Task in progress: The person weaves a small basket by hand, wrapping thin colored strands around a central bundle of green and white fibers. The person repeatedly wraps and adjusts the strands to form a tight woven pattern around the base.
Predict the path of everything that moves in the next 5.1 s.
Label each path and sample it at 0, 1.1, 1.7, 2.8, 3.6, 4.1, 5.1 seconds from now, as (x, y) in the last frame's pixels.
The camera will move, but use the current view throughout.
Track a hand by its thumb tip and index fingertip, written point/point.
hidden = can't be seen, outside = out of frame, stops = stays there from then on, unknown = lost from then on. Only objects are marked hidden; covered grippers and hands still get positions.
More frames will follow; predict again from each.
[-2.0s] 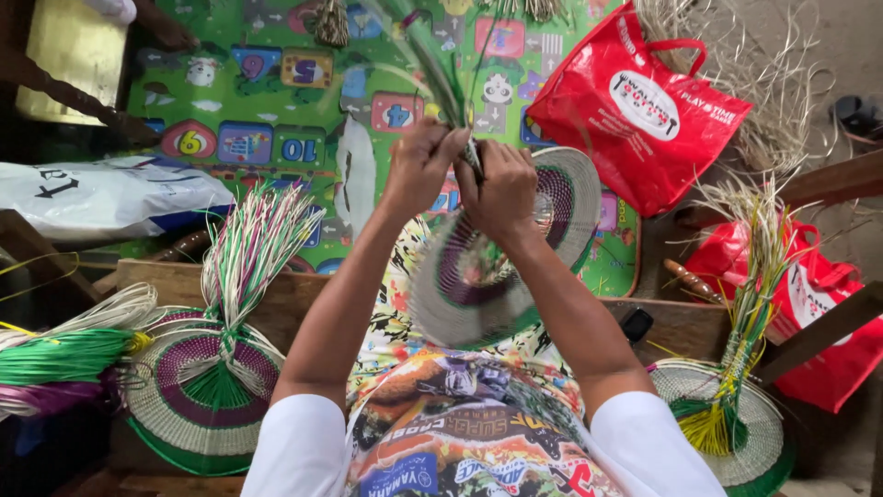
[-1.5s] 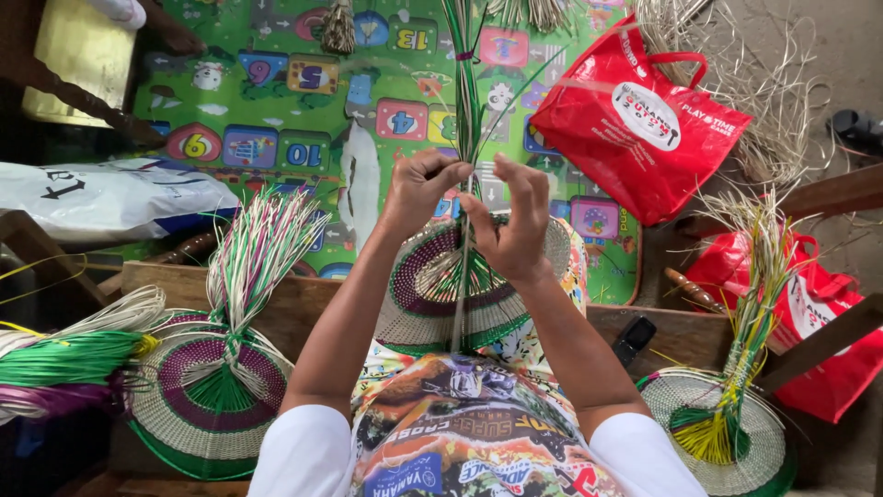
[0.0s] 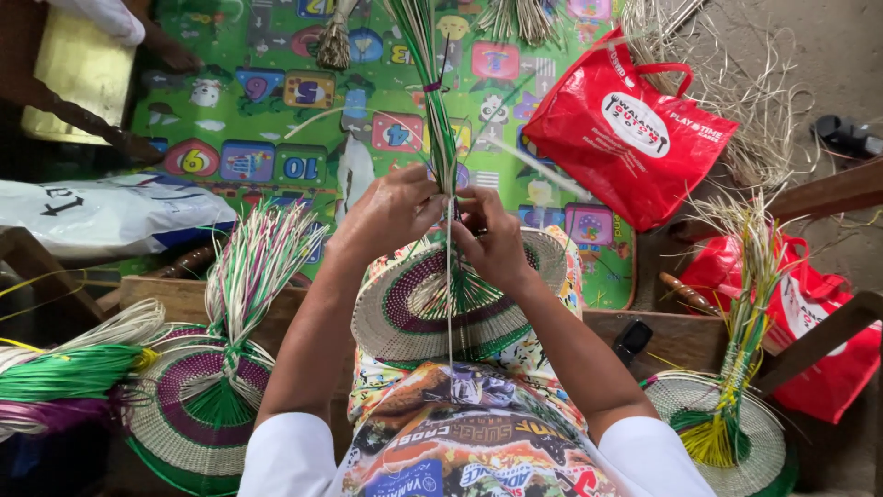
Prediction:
woven purple, green and cream disc with fiber bundle stem: (458, 276) (464, 277) (460, 280) (467, 281) (473, 292) (503, 294) (474, 264)
left hand: (451, 199)/(434, 202) (467, 199)/(448, 214) (455, 210)/(436, 221) (469, 209)/(448, 222) (481, 216)/(453, 230) (512, 237)/(485, 234) (451, 153)/(440, 163)
right hand: (446, 223)/(461, 195) (463, 189)/(464, 172) (475, 284)/(485, 280) (465, 231)/(472, 248) (498, 276)/(503, 270) (535, 200)/(532, 214) (441, 159)/(454, 172)

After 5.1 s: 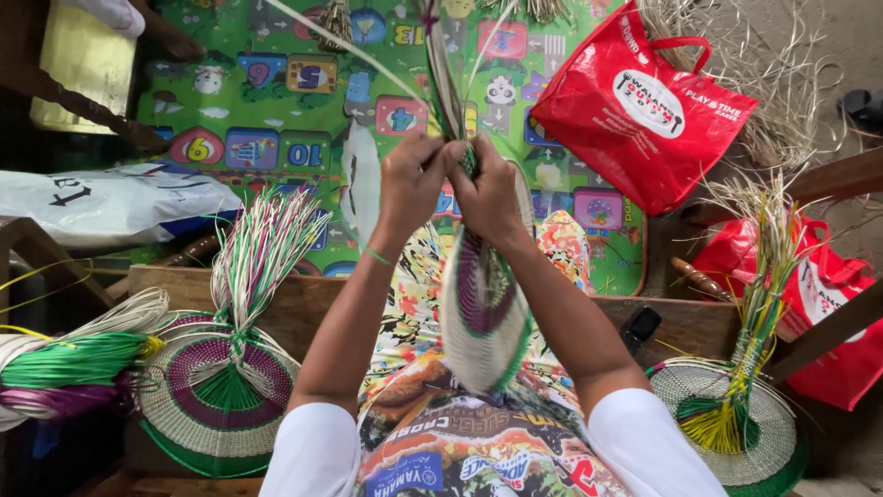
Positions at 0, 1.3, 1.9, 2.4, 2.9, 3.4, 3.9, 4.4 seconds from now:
woven purple, green and cream disc with fiber bundle stem: (483, 260) (471, 260) (466, 258) (476, 263) (464, 267) (475, 270) (474, 274) (496, 283)
left hand: (459, 145)/(448, 155) (483, 184)/(463, 187) (471, 164)/(447, 184) (477, 179)/(475, 187) (468, 177)/(463, 187) (489, 185)/(471, 198) (482, 188)/(464, 203) (486, 199)/(473, 219)
right hand: (449, 152)/(463, 164) (499, 148)/(486, 163) (463, 197)/(479, 192) (508, 109)/(494, 104) (477, 261)/(482, 262) (500, 155)/(489, 121) (492, 216)/(498, 213) (519, 244)/(506, 184)

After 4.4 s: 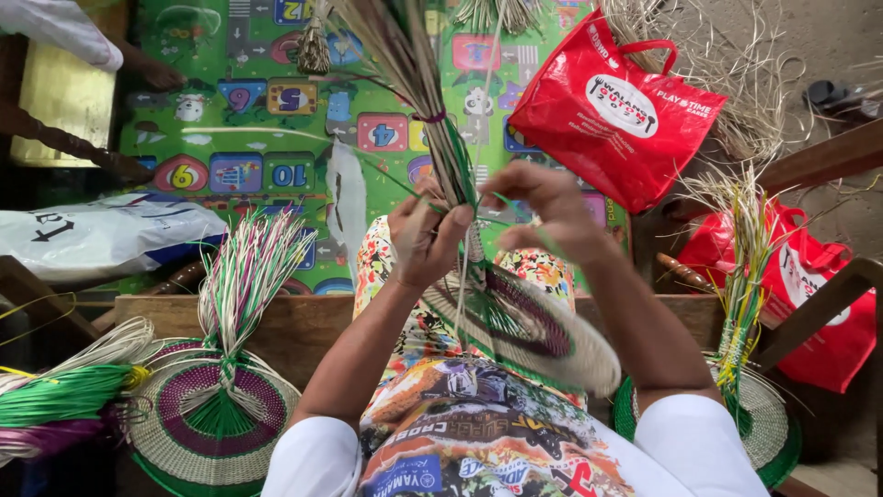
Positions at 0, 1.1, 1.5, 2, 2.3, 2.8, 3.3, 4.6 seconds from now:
woven purple, green and cream disc with fiber bundle stem: (483, 290) (455, 267) (452, 270) (451, 267) (447, 267) (447, 268) (441, 259) (468, 291)
left hand: (467, 209)/(456, 229) (438, 180)/(437, 195) (436, 191)/(431, 194) (437, 182)/(412, 209) (435, 178)/(409, 207) (431, 181)/(415, 192) (423, 165)/(402, 170) (479, 215)/(452, 208)
right hand: (501, 250)/(486, 193) (429, 168)/(430, 164) (445, 217)/(455, 206) (435, 139)/(439, 138) (500, 227)/(485, 238) (490, 107)/(477, 123) (414, 221)/(443, 202) (505, 183)/(502, 196)

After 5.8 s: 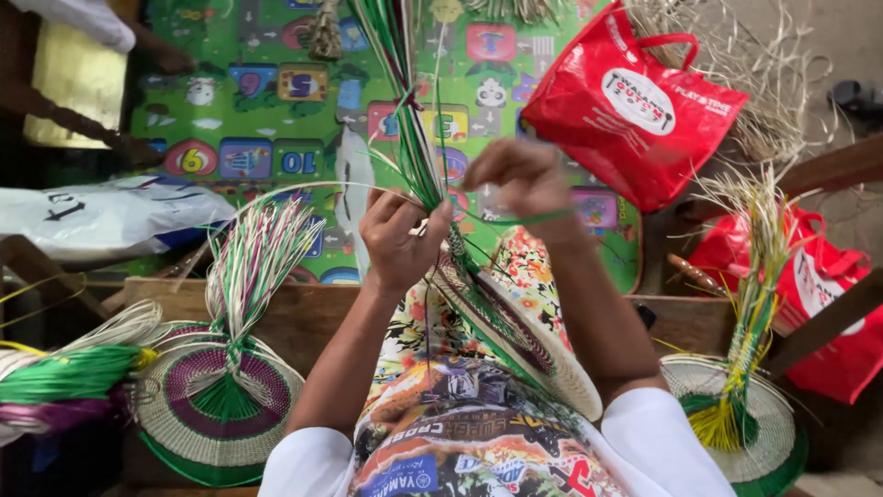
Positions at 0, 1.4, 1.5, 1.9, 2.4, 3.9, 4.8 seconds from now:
woven purple, green and cream disc with fiber bundle stem: (476, 293) (470, 256) (469, 256) (471, 255) (463, 248) (470, 260) (488, 273)
left hand: (453, 200)/(429, 229) (475, 162)/(466, 168) (476, 162)/(467, 166) (479, 159)/(472, 166) (475, 162)/(469, 172) (491, 169)/(477, 167) (494, 181)/(475, 194)
right hand: (500, 201)/(480, 176) (482, 163)/(496, 143) (491, 134)/(487, 138) (464, 127)/(487, 136) (436, 281)/(442, 259) (512, 212)/(508, 213) (566, 164)/(552, 157)

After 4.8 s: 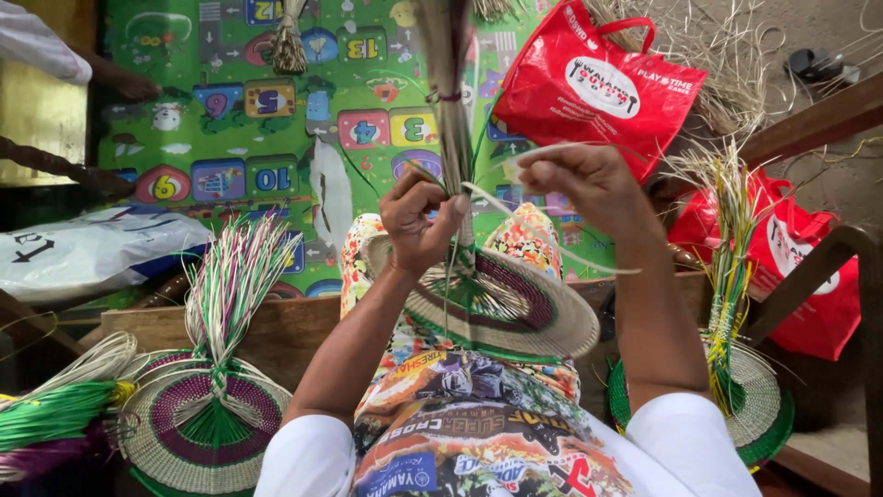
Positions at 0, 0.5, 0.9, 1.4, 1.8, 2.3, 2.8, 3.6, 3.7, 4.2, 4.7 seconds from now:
woven purple, green and cream disc with fiber bundle stem: (469, 286) (466, 295) (453, 299) (455, 308) (453, 313) (453, 301) (445, 252) (448, 269) (448, 269) (462, 274) (459, 273)
left hand: (466, 195)/(449, 209) (426, 198)/(421, 220) (405, 227)/(395, 241) (416, 238)/(395, 261) (428, 264)/(402, 257) (419, 231)/(396, 256) (394, 140)/(396, 145) (438, 170)/(440, 178) (451, 174)/(452, 177) (467, 195)/(468, 199) (451, 191)/(457, 193)
right hand: (535, 172)/(520, 166) (444, 232)/(440, 231) (441, 249)/(441, 231) (420, 261)/(420, 243) (433, 267)/(419, 275) (427, 221)/(440, 195) (398, 152)/(405, 167) (436, 208)/(483, 157) (432, 220)/(499, 183) (453, 107)/(532, 34) (532, 154)/(642, 105)

